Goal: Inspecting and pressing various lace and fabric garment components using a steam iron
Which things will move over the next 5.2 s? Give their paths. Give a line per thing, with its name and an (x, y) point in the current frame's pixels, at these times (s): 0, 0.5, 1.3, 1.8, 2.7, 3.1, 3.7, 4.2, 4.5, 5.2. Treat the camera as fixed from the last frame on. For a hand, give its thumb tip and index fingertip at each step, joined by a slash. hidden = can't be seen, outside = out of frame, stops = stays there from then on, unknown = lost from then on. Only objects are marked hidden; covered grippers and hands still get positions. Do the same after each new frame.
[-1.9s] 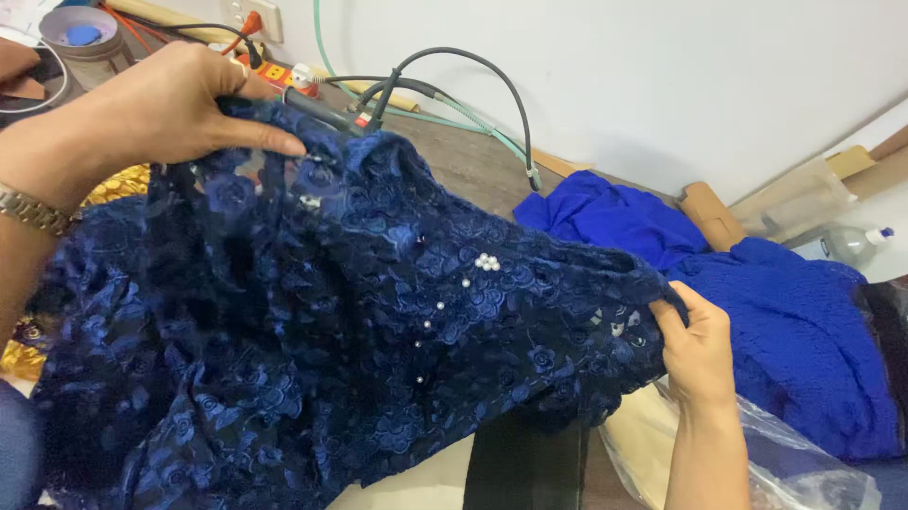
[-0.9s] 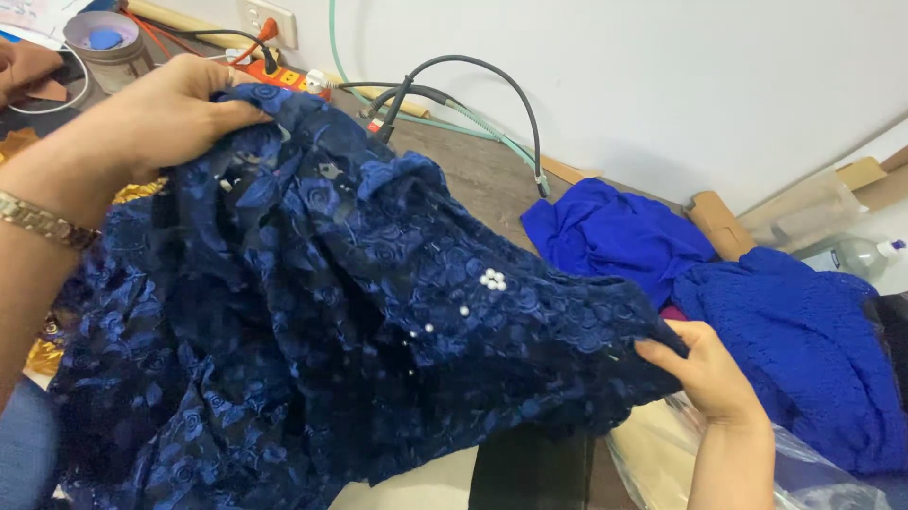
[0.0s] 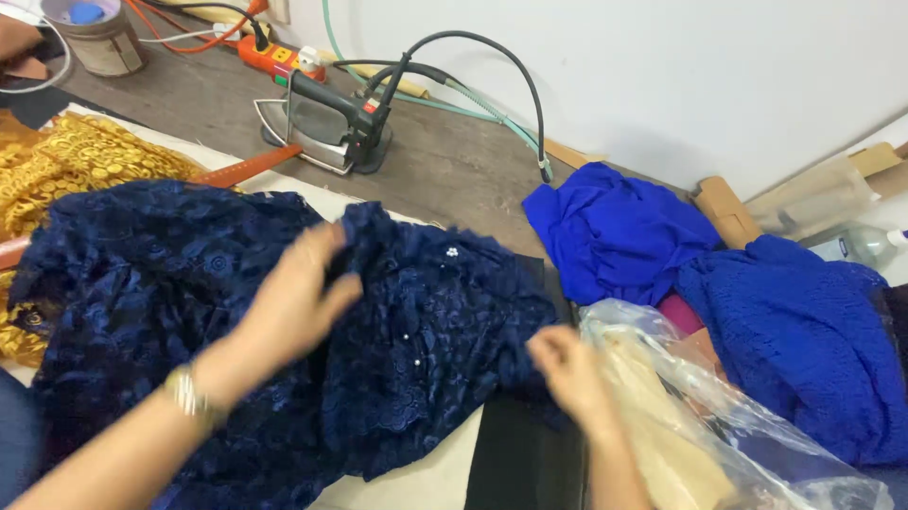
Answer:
navy lace dress with black lining: (291, 340) (285, 329) (296, 339) (299, 300) (293, 346) (298, 342) (320, 334) (321, 324) (319, 330) (318, 331)
left hand: (355, 286)/(347, 233) (297, 434)/(317, 407) (335, 374)/(284, 397) (314, 224)/(263, 249) (253, 344)/(251, 344) (330, 283)/(311, 310) (323, 251)/(332, 246) (355, 232)/(353, 209) (331, 328)/(312, 335) (229, 342)/(216, 320)
right hand: (534, 343)/(530, 346) (420, 426)/(422, 443) (507, 452)/(479, 443) (604, 314)/(612, 355) (527, 366)/(498, 393) (483, 311)/(462, 356) (584, 310)/(557, 316) (583, 317)/(584, 306) (540, 380)/(533, 391) (561, 404)/(553, 415)

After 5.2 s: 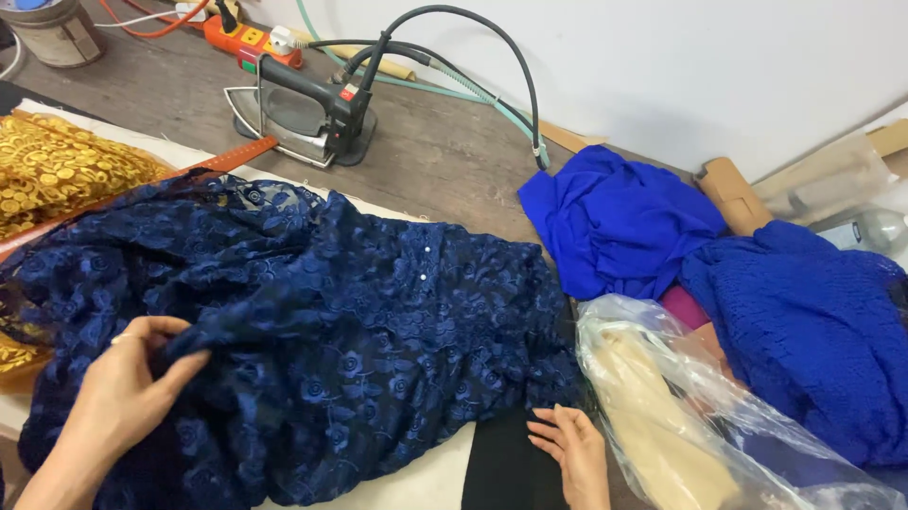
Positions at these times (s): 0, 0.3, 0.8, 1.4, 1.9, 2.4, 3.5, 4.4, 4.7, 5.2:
left hand: (200, 357)/(186, 334) (236, 340)/(220, 331) (129, 321)/(116, 330) (329, 321)/(305, 292) (305, 306)/(298, 296) (304, 320)/(312, 270) (301, 319)/(277, 302) (284, 305)/(283, 289) stops
right hand: (558, 406)/(550, 416) (501, 387)/(513, 373) (556, 398)/(568, 411) (546, 378)/(569, 415) (546, 374)/(552, 407) (524, 367)/(522, 348) (526, 387)/(515, 383) (556, 369)/(565, 401) (556, 366)/(567, 400) (555, 366)/(545, 391)

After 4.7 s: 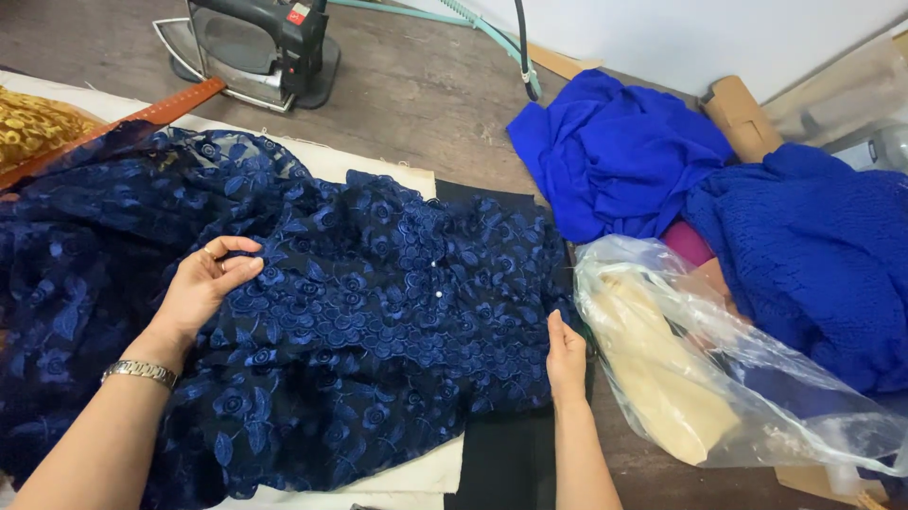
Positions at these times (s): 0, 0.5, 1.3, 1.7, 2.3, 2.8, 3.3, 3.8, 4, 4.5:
navy lace dress with black lining: (284, 312) (284, 309) (281, 312) (279, 313) (309, 322) (259, 305) (266, 298) (204, 321) (250, 300) (279, 280)
left hand: (259, 267)/(257, 249) (258, 265)/(259, 248) (258, 261)/(260, 247) (256, 260)/(260, 248) (266, 206)/(277, 178) (263, 351)/(218, 275) (157, 432)/(174, 404) outside (115, 194)/(88, 158) (316, 457)/(290, 432)
right hand: (556, 314)/(568, 347) (555, 313)/(545, 339) (554, 314)/(538, 317) (560, 312)/(538, 318) (595, 354)/(587, 320) (453, 353)/(453, 337) (368, 387)/(356, 380) (618, 262)/(601, 246) (499, 272)/(521, 224) (382, 358)/(379, 384)

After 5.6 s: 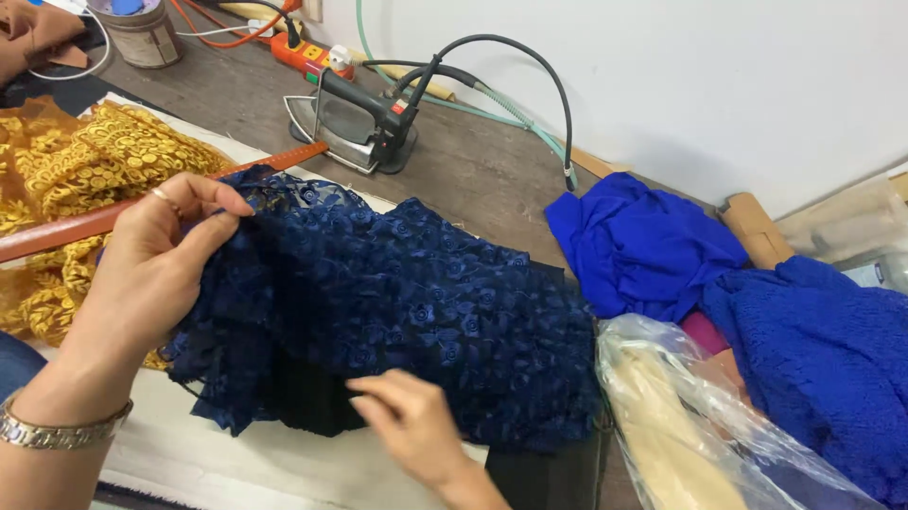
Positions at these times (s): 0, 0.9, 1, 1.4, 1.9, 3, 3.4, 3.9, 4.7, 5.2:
navy lace dress with black lining: (355, 305) (322, 307) (323, 307) (346, 304) (344, 322) (345, 323) (347, 324) (338, 329) (368, 318) (364, 320)
long orange ruler: (121, 217) (121, 217) (121, 217) (121, 217) (121, 217) (121, 217) (121, 217) (121, 217) (121, 217) (207, 192)
left hand: (229, 213)/(244, 210) (151, 160)/(218, 174) (130, 136)/(206, 125) (193, 122)/(169, 59) outside/(351, 509) (346, 327)/(348, 347) (321, 334)/(315, 361) (246, 459)/(186, 460) (395, 320)/(382, 309) (148, 225)/(140, 199)
right hand: (357, 401)/(348, 387) (419, 328)/(437, 285) (435, 332)/(423, 323) outside (428, 509)/(425, 485) (548, 367)/(540, 401) (532, 384)/(527, 412) (469, 360)/(467, 350) (672, 291)/(661, 295) (618, 317)/(627, 304)

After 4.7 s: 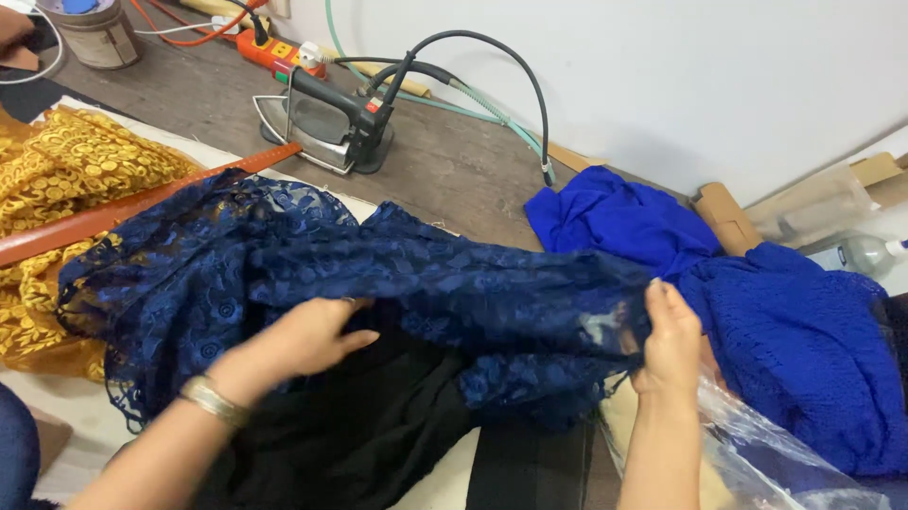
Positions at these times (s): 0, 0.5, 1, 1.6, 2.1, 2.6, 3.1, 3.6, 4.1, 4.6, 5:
navy lace dress with black lining: (348, 326) (346, 326) (328, 323) (348, 323) (346, 314) (312, 327) (308, 332) (318, 335) (319, 345) (321, 347) (331, 339)
long orange ruler: (142, 203) (170, 201) (202, 194) stops
left hand: (376, 326)/(363, 315) (111, 237)/(100, 209) (339, 334)/(334, 332) (417, 329)/(413, 332) (101, 221)/(132, 206) (44, 288)/(50, 264) (253, 370)/(254, 362) (280, 415)/(244, 437) (279, 385)/(258, 414) (390, 337)/(392, 296) (283, 436)/(329, 405)
right hand: (649, 285)/(639, 289) (599, 311)/(607, 298) (514, 307)/(506, 296) (584, 275)/(571, 281) (618, 286)/(606, 292) (608, 319)/(611, 303) (393, 398)/(399, 391) (547, 358)/(544, 368) (479, 410)/(490, 419) (523, 315)/(516, 331) (594, 312)/(589, 338)

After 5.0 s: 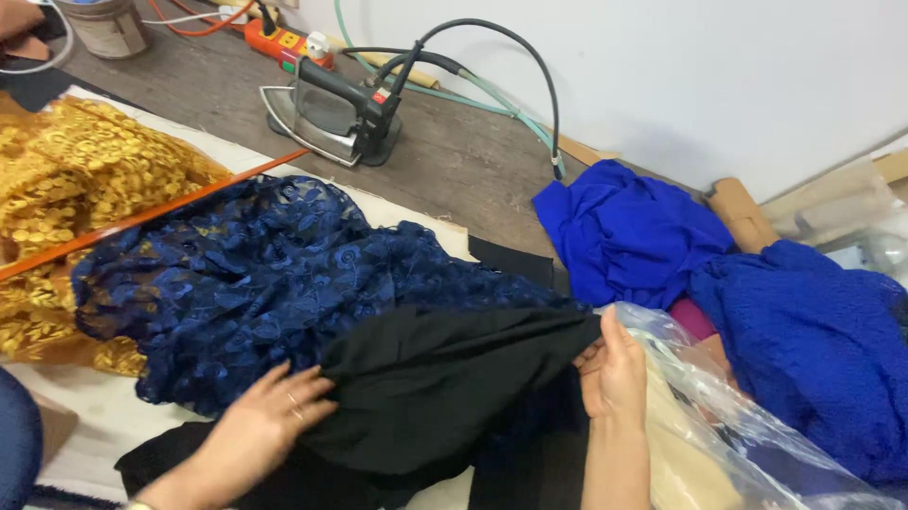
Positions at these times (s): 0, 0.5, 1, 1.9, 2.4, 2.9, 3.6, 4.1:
navy lace dress with black lining: (340, 333) (361, 318) (363, 318) (349, 320) (342, 310) (340, 325) (339, 329) (357, 336)
left hand: (293, 428)/(338, 398) (224, 208)/(242, 225) (253, 153)/(265, 183) (385, 416)/(409, 376) (107, 245)/(128, 235) (174, 267)/(202, 229) (345, 318)/(325, 294) (432, 404)/(409, 398)
right hand: (608, 310)/(603, 337) (637, 292)/(627, 296) (425, 403)/(425, 409) (446, 413)/(443, 384) (576, 458)/(578, 459) (508, 389)/(510, 369) (585, 358)/(575, 332) (645, 385)/(614, 345)

